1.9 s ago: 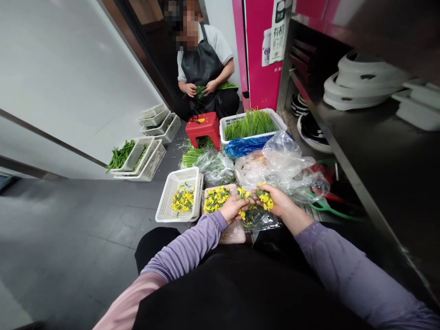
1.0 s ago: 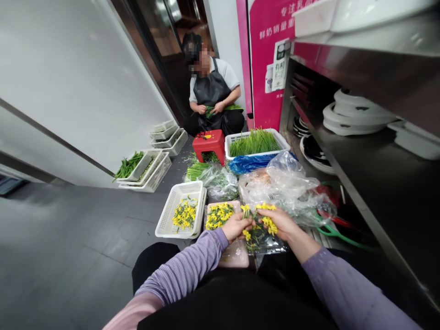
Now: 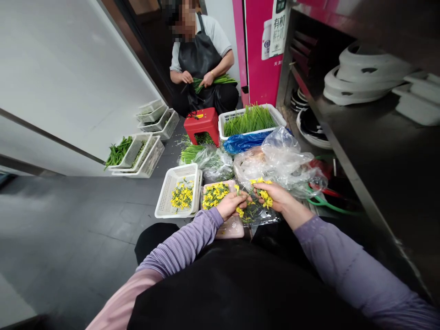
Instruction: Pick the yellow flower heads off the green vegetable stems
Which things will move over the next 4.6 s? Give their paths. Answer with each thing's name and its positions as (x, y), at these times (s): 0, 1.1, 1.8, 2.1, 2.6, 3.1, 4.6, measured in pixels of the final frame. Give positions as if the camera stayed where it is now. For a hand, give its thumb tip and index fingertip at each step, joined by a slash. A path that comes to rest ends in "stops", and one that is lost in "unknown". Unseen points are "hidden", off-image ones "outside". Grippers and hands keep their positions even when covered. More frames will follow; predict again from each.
bunch of yellow flowers: (263, 194) (262, 195) (256, 189) (258, 190) (258, 195) (268, 201) (272, 182)
left hand: (248, 196)/(253, 200) (241, 191)/(247, 193) (251, 185)/(249, 188) (250, 188)/(249, 190) (250, 195)/(248, 198) (249, 201)/(251, 207) (246, 210)/(246, 212)
right hand: (253, 185)/(255, 187) (251, 189)/(251, 189) (251, 192)/(251, 189) (253, 193)/(254, 192) (254, 200)/(255, 199) (255, 199)/(255, 199) (265, 173)/(263, 171)

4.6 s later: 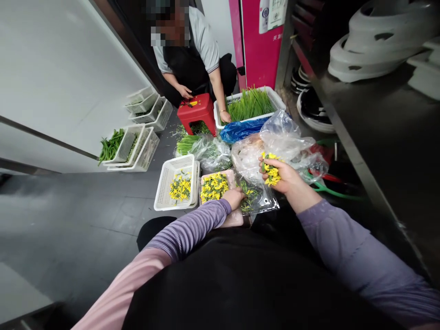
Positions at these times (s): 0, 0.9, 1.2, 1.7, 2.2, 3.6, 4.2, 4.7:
bunch of yellow flowers: (271, 171) (266, 174) (257, 183) (263, 180) (261, 179) (253, 182) (253, 180) (251, 183)
left hand: (244, 199)/(244, 201) (245, 195)/(246, 193) (245, 181)/(244, 182) (239, 191)/(244, 189) (217, 212)/(218, 212) (234, 165)/(235, 165) (239, 175)/(238, 175) (242, 181)/(240, 184)
right hand: (263, 161)/(261, 159) (256, 170)/(257, 167) (248, 185)/(248, 182) (254, 181)/(254, 179) (252, 176)/(253, 173) (245, 180)/(242, 176) (246, 181)/(244, 177) (247, 185)/(246, 183)

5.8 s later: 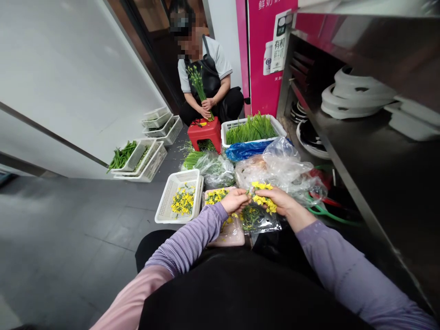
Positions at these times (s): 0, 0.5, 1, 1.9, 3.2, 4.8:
bunch of yellow flowers: (263, 197) (268, 193) (259, 201) (256, 196) (273, 242) (273, 225)
left hand: (255, 196)/(250, 202) (252, 197)/(254, 197) (251, 188)/(253, 187) (249, 195)/(247, 198) (255, 230)/(256, 233) (225, 233)/(227, 230)
right hand: (255, 193)/(253, 192) (259, 190)/(260, 188) (250, 195)/(247, 193) (255, 200)/(253, 198) (261, 240)/(262, 238) (263, 218)/(266, 218)

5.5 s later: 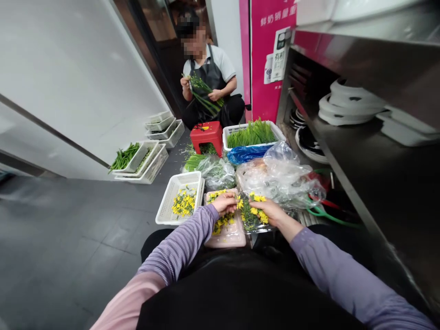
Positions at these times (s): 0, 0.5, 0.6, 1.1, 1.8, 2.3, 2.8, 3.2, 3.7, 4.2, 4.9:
bunch of yellow flowers: (258, 207) (262, 203) (263, 202) (269, 202) (269, 201) (272, 198) (266, 204) (270, 201) (268, 202) (268, 201) (299, 187)
left hand: (240, 201)/(237, 200) (254, 198)/(248, 198) (254, 197)/(251, 196) (251, 193)/(250, 191) (258, 200)/(255, 201) (256, 200)/(253, 201) (258, 201)/(260, 195) (261, 198)/(258, 198) (264, 197)/(257, 199) (261, 199)/(257, 203) (248, 213)/(248, 214)
right hand: (250, 205)/(249, 201) (253, 202)/(254, 196) (255, 201)/(254, 195) (260, 194)/(260, 195) (260, 196)/(260, 196) (265, 193)/(263, 193) (258, 197)/(258, 199) (262, 193)/(263, 195) (260, 192)/(260, 196) (260, 192)/(261, 197) (295, 179)/(297, 178)

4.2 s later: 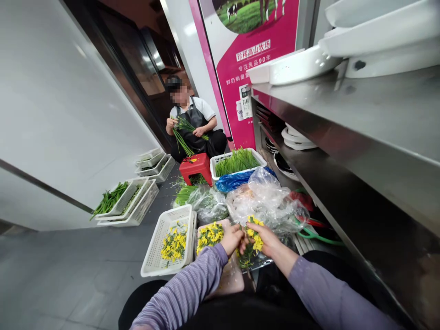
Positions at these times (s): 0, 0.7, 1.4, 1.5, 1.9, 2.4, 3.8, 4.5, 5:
bunch of yellow flowers: (255, 234) (281, 214) (271, 219) (272, 220) (269, 225) (260, 235) hidden hidden hidden
left hand: (249, 231)/(246, 237) (242, 249)/(243, 250) (254, 266)/(253, 263) (253, 264)/(253, 262) (251, 248)/(251, 248) (252, 238)/(250, 240) (226, 297)/(226, 302) (212, 272)/(211, 270) (208, 266)/(206, 271)
right hand: (246, 224)/(249, 229) (275, 206)/(277, 205) (263, 212)/(265, 212) (263, 213)/(265, 213) (259, 220)/(260, 216) (251, 232)/(251, 230) (162, 231)/(166, 229) (242, 249)/(242, 247) (249, 242)/(248, 239)

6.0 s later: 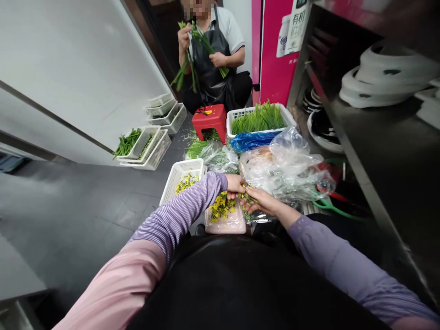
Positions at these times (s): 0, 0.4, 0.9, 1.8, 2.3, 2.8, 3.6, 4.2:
small cluster of yellow flower sprigs: (246, 192) (255, 179) (256, 187) (262, 189) (254, 188) (257, 192) (256, 190) (256, 193)
left hand: (243, 195)/(244, 194) (256, 182)/(256, 181) (256, 182)/(256, 184) (255, 192)/(257, 194) (260, 189)/(259, 192) (264, 195)/(262, 196) (255, 186)/(256, 188) (259, 190)/(257, 192)
right hand: (246, 188)/(241, 194) (254, 186)/(254, 191) (257, 188)/(257, 192) (260, 192)/(259, 190) (258, 197)/(252, 187) (260, 189)/(264, 189) (261, 193)/(262, 194) (257, 196)/(258, 195)

